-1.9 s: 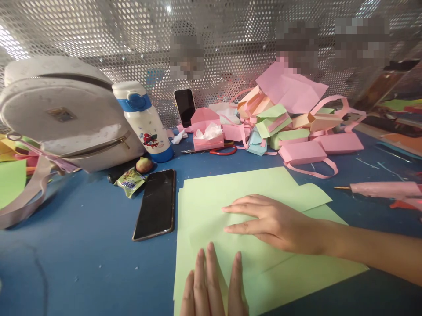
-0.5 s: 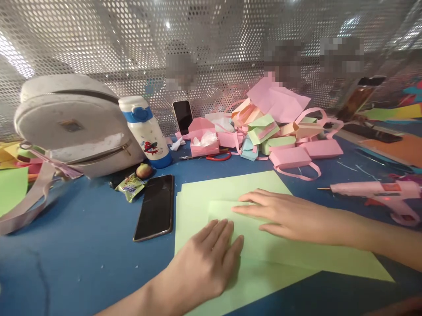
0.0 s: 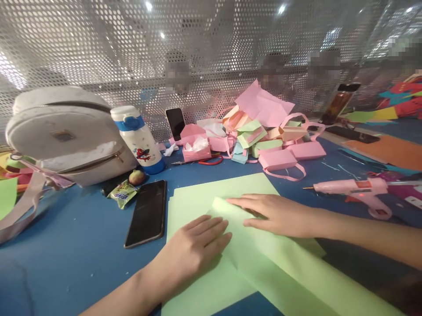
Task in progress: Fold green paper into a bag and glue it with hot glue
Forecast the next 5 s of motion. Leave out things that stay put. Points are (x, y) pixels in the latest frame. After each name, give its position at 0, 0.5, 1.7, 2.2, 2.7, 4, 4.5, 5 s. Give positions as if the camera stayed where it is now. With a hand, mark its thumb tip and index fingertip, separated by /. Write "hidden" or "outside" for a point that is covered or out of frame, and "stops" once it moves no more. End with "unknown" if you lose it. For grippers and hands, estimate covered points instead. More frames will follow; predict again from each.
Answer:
folded light green paper sheet: (277, 263) (260, 250) (256, 245) (256, 244) (256, 245) (267, 252) (262, 255) (251, 244)
left hand: (221, 247)/(232, 236) (222, 265)/(230, 232) (226, 286)/(229, 228) (226, 288)/(231, 230) (227, 290)/(232, 230) (211, 212)/(221, 207) (204, 232)/(223, 209) (219, 247)/(234, 218)
right hand: (243, 222)/(225, 200) (236, 210)/(217, 201) (235, 210)/(216, 198) (234, 210)/(216, 198) (234, 210)/(216, 199) (236, 203)/(221, 184) (249, 229)/(229, 205) (249, 229)/(229, 207)

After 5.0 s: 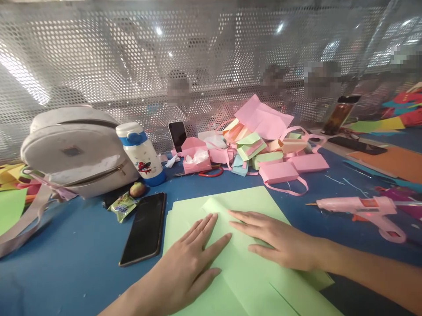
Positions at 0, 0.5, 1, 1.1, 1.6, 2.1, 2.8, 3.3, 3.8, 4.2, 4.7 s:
folded light green paper sheet: (251, 268) (251, 269) (250, 268) (249, 268) (252, 268) (257, 272) (263, 275) (262, 275) (265, 279) (266, 282) (262, 276)
left hand: (216, 269)/(233, 237) (218, 270)/(229, 230) (219, 275)/(234, 236) (219, 276)/(234, 237) (219, 276)/(234, 237) (219, 275)/(234, 239) (220, 277)/(234, 241) (220, 277)/(234, 241) (220, 276)/(236, 242) (219, 274)/(236, 242) outside
right hand: (248, 250)/(228, 224) (248, 251)/(228, 224) (249, 252)/(227, 225) (248, 252)/(227, 224) (249, 241)/(232, 230) (245, 227)/(231, 221) (220, 204)/(215, 200) (256, 239)/(245, 228) (340, 311)/(305, 288) outside outside

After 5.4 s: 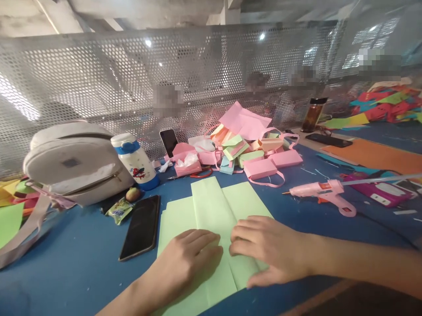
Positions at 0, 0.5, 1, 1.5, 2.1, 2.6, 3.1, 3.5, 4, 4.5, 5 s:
left hand: (215, 255)/(223, 251) (215, 278)/(227, 267) (216, 277)/(232, 269) (218, 280)/(234, 265) (218, 279)/(236, 257) outside/(236, 263) outside/(236, 266) outside/(236, 266) outside/(236, 269) outside/(236, 268) (219, 311)/(238, 267)
right hand: (244, 286)/(235, 257) (244, 290)/(231, 255) (248, 295)/(232, 254) (243, 288)/(232, 254) (230, 252)/(213, 226) (213, 220)/(205, 202) (204, 201)/(202, 187) (203, 198)/(202, 183) (219, 220)/(211, 204) (244, 238)/(228, 227) (227, 204)/(218, 194)

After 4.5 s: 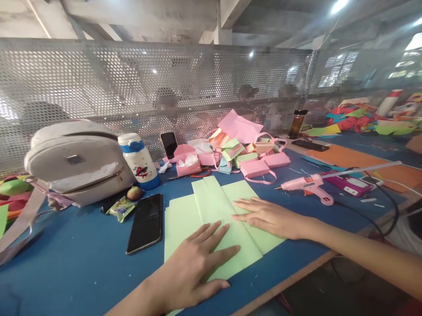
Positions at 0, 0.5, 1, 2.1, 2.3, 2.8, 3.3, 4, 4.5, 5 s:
folded light green paper sheet: (220, 216) (220, 216) (218, 216) (219, 217) (220, 217) (225, 214) (222, 215) (209, 197) (211, 201) (220, 218)
right hand: (246, 224)/(231, 217) (228, 198)/(219, 190) (220, 187)/(213, 183) (259, 247)/(241, 232) (274, 272)/(250, 251) (271, 253)/(249, 242) (225, 226)/(222, 228) (229, 233)/(212, 202) (235, 214)/(235, 221) (263, 227)/(258, 229)

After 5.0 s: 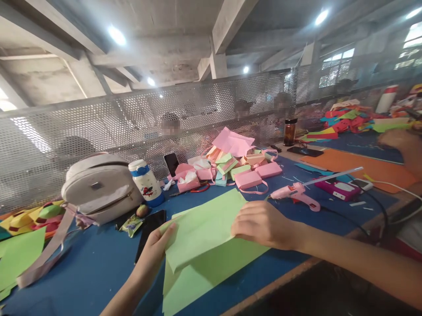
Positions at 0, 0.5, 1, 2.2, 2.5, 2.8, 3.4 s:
folded light green paper sheet: (206, 228) (209, 219) (212, 208) (216, 198) (215, 203) (214, 210) (216, 206)
left hand: (181, 222)/(186, 218) (176, 224)/(185, 218) (192, 202)/(189, 207) (186, 190)/(180, 176) (192, 184)/(193, 184) (196, 182)/(195, 186) (202, 195)/(205, 196)
right hand: (234, 233)/(234, 235) (223, 198)/(224, 199) (215, 191)/(201, 179) (211, 189)/(218, 194) (210, 173)/(206, 178) (205, 191)/(200, 174) (207, 194)/(210, 185)

